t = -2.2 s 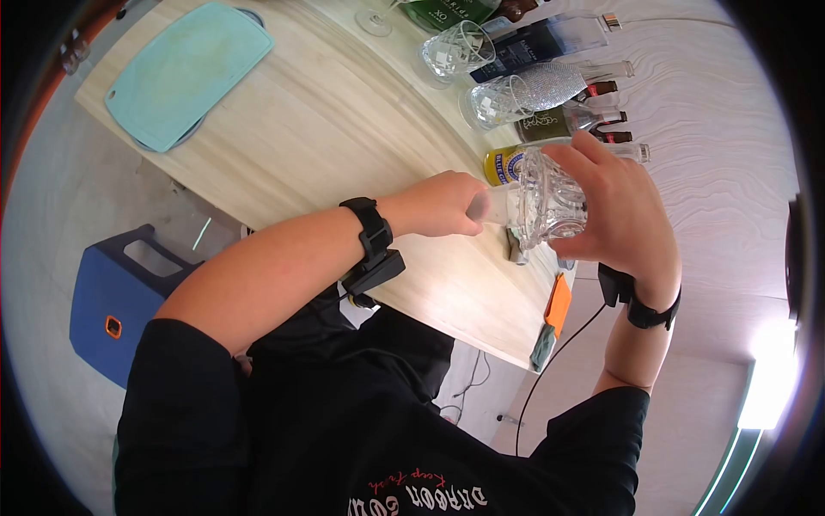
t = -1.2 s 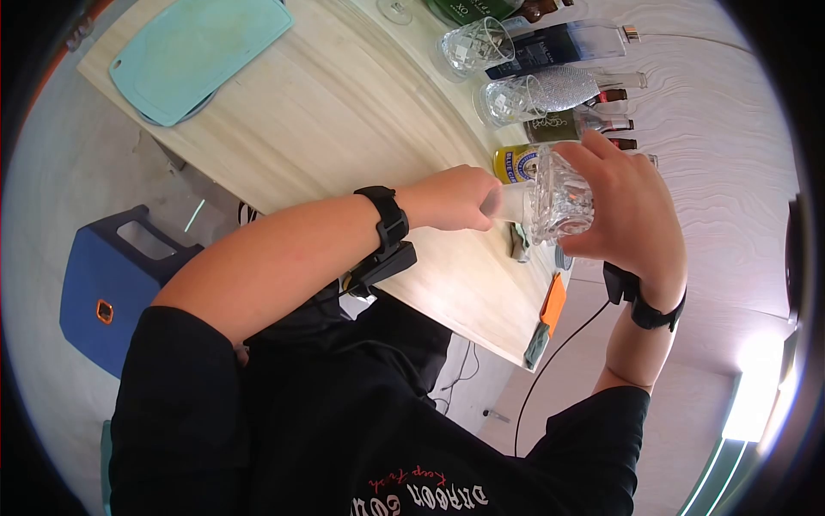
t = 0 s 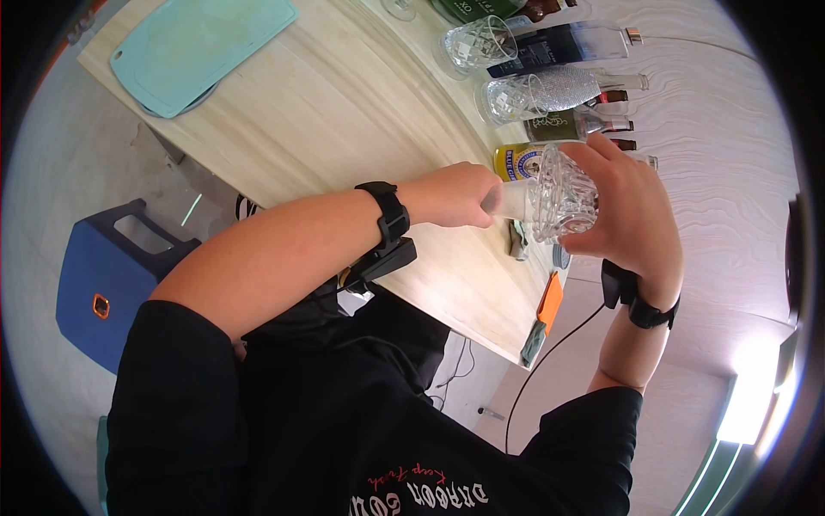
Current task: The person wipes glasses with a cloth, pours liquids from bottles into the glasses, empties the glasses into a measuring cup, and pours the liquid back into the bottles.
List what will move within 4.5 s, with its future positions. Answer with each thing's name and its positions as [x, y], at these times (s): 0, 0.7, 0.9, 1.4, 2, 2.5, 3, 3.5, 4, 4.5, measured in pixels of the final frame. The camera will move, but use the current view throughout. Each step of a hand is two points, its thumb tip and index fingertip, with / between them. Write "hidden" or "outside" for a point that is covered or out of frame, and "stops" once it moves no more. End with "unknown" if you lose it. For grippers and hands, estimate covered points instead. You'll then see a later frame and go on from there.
cut-glass goblet with black foot: [563, 195] [568, 194] [571, 193] [563, 196] [569, 211] [577, 264] [578, 297] [557, 323] [547, 275] [555, 267]
clear plastic measuring cup: [512, 199] [511, 200] [511, 200] [511, 199] [510, 201] [509, 172] [521, 182] stops
left hand: [487, 224]/[487, 208] [486, 224]/[484, 208] [485, 224]/[485, 209] [487, 223]/[486, 207] [490, 221]/[487, 207] [476, 201]/[474, 181] [476, 289]/[473, 261] [589, 315]/[563, 324] [564, 306]/[534, 245] [569, 285]/[547, 246]
right hand: [577, 230]/[571, 160] [583, 233]/[573, 158] [587, 233]/[578, 159] [580, 233]/[571, 163] [560, 248]/[583, 182] [596, 292]/[579, 227] [592, 321]/[578, 251] [569, 288]/[545, 262] [530, 272]/[547, 244] [549, 258]/[555, 242]

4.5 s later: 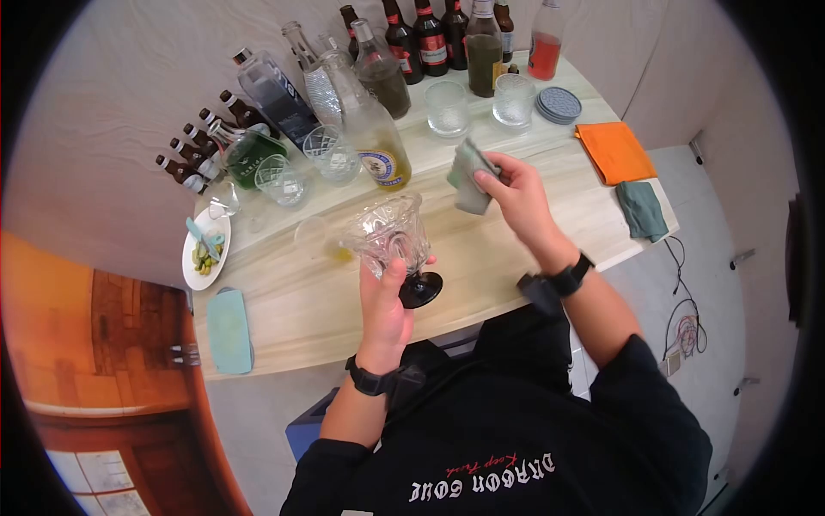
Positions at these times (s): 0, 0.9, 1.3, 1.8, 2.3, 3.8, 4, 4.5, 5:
cut-glass goblet with black foot: [396, 245] [442, 274] [465, 305] [439, 291] [415, 277] hidden [494, 301] [452, 265] [451, 213]
small grey-green cloth: [472, 177] [459, 213] [438, 259] [420, 260] [452, 296] [441, 324] [455, 330] [485, 265] [513, 211]
left hand: [392, 258]/[397, 226] [458, 324]/[429, 240] [452, 348]/[466, 276] [449, 303]/[455, 282] [410, 312]/[426, 253] [476, 371]/[493, 335] [493, 368]/[504, 317] [464, 301]/[450, 245] [470, 242]/[434, 195]
right hand: [472, 185]/[467, 162] [521, 213]/[445, 208] [442, 245]/[414, 268] [443, 332]/[436, 326] [459, 353]/[440, 347] [475, 385]/[486, 362] [501, 413]/[512, 369] [543, 282]/[541, 297] [492, 196]/[497, 173]

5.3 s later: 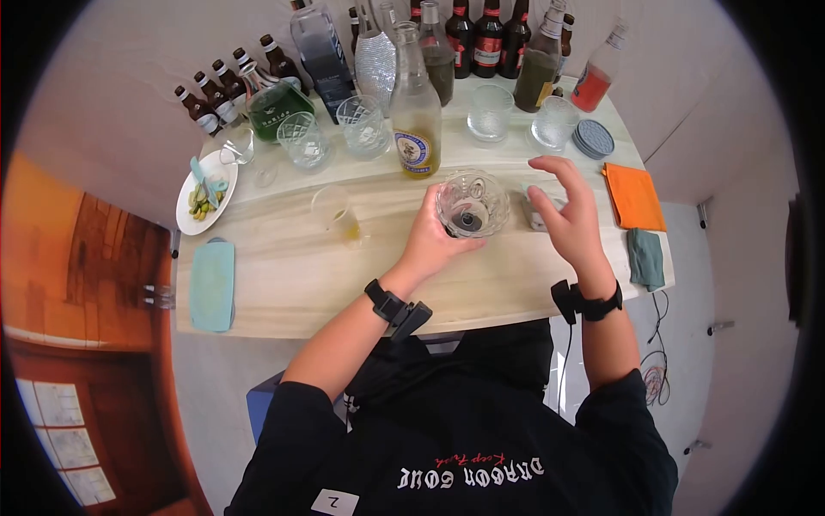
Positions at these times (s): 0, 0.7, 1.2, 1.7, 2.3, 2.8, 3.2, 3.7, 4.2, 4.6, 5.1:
cut-glass goblet with black foot: [470, 208] [480, 198] [523, 175] stops
clear plastic measuring cup: [338, 214] [337, 215] [357, 202] [470, 198] [520, 200] [504, 127] [460, 88] [456, 70] [454, 56] stops
clear bottle with yellow and blue label: [415, 120] [415, 120] [415, 120] [415, 120] [416, 118] [408, 150] [412, 160] [417, 159] stops
left hand: [486, 243]/[457, 184] [349, 244]/[327, 209] [382, 221]/[361, 197] [474, 238]/[472, 184] [439, 126]/[396, 82] [427, 178]/[395, 119] [412, 221]/[410, 160] stops
right hand: [527, 200]/[534, 162] [475, 232]/[510, 146] [534, 213]/[572, 176] [454, 245]/[459, 203] [483, 242]/[491, 211] [477, 191]/[492, 155] [458, 158]/[470, 114] [481, 130]/[480, 85] [493, 109]/[482, 65] [495, 104]/[481, 59] [496, 103]/[483, 58]

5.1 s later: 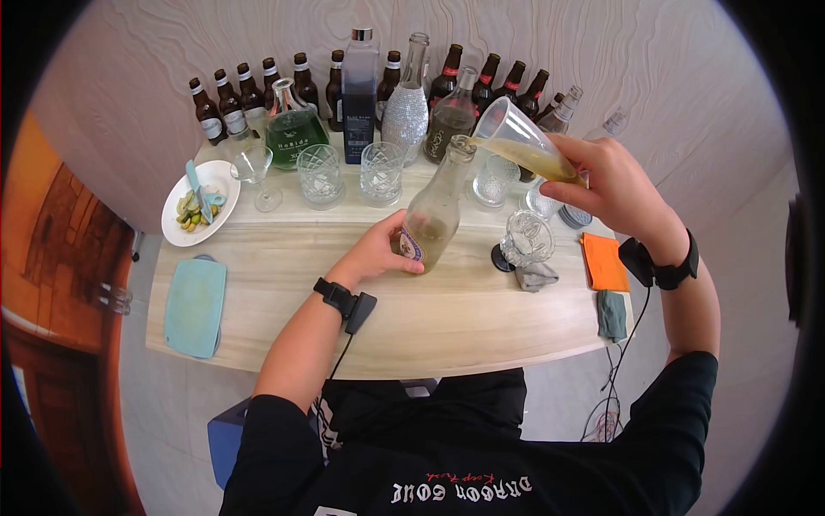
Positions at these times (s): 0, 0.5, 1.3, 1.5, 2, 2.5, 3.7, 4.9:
clear plastic measuring cup: [522, 143] [524, 143] [526, 142] [526, 142] [528, 138] [527, 137] [513, 115] [486, 105]
right hand: [546, 192]/[539, 150] [548, 191]/[541, 150] [553, 191]/[541, 142] [552, 190]/[541, 142] [559, 187]/[543, 137] [558, 186]/[545, 135] [573, 136]/[532, 89] [561, 90]/[505, 55]

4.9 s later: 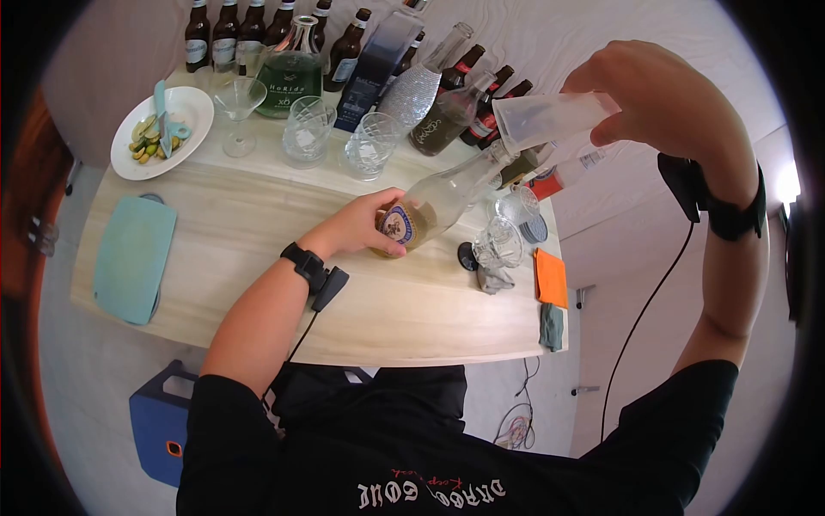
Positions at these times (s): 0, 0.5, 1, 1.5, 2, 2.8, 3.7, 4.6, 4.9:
clear plastic measuring cup: [544, 120] [541, 117] [540, 118] [551, 125] [552, 145] [598, 182] [150, 240] [159, 241] [159, 241]
clear bottle with yellow and blue label: [436, 204] [436, 205] [435, 204] [434, 204] [429, 201] [426, 198] [431, 199] [430, 202] [453, 210]
left hand: [403, 257]/[417, 206] [404, 256]/[417, 207] [404, 256]/[417, 206] [404, 256]/[417, 207] [402, 258]/[418, 205] [406, 257]/[419, 208] [406, 254]/[422, 205] [403, 251]/[417, 200] [380, 177]/[405, 189]
right hand: [613, 136]/[580, 89] [610, 129]/[578, 83] [604, 134]/[586, 84] [609, 145]/[584, 97] [574, 191]/[568, 160] [572, 205]/[563, 187] [180, 273]/[178, 250] [463, 168]/[464, 149] [479, 149]/[473, 160]

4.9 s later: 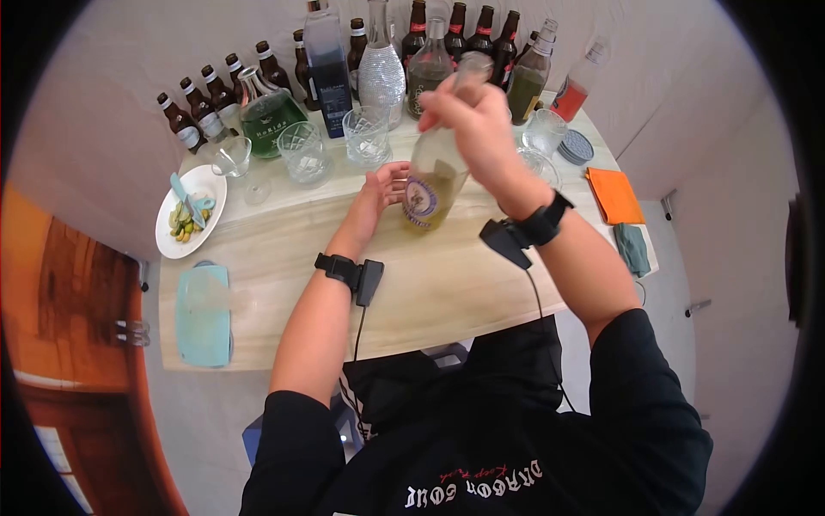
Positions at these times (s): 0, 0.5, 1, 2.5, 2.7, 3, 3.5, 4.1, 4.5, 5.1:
cut-glass goblet with black foot: [541, 169] [541, 169] [541, 169] [541, 169] [531, 180] [513, 180] [441, 144] [435, 126] stops
small grey-green cloth: [546, 217] [546, 217] [546, 217] [546, 217] [546, 217] [546, 217] [544, 215] [543, 211] [501, 212] [478, 218]
clear bottle with yellow and blue label: [438, 165] [497, 30] [483, 55] [482, 65] stops
left hand: [367, 166]/[411, 165] [392, 170]/[415, 172] [410, 186]/[408, 184] [412, 189]/[412, 189] [411, 189]/[411, 190] [410, 189]/[410, 189] [406, 185]/[408, 188] [411, 190]/[413, 181] [467, 205]/[469, 183] [464, 216]/[447, 181]
right hand: [424, 96]/[429, 109] outside outside/[482, 11] [551, 150]/[546, 99] [546, 208]/[547, 137] [522, 206]/[531, 133] [444, 163]/[456, 103] [541, 217]/[535, 192] [506, 223]/[502, 210] [479, 240]/[484, 208]

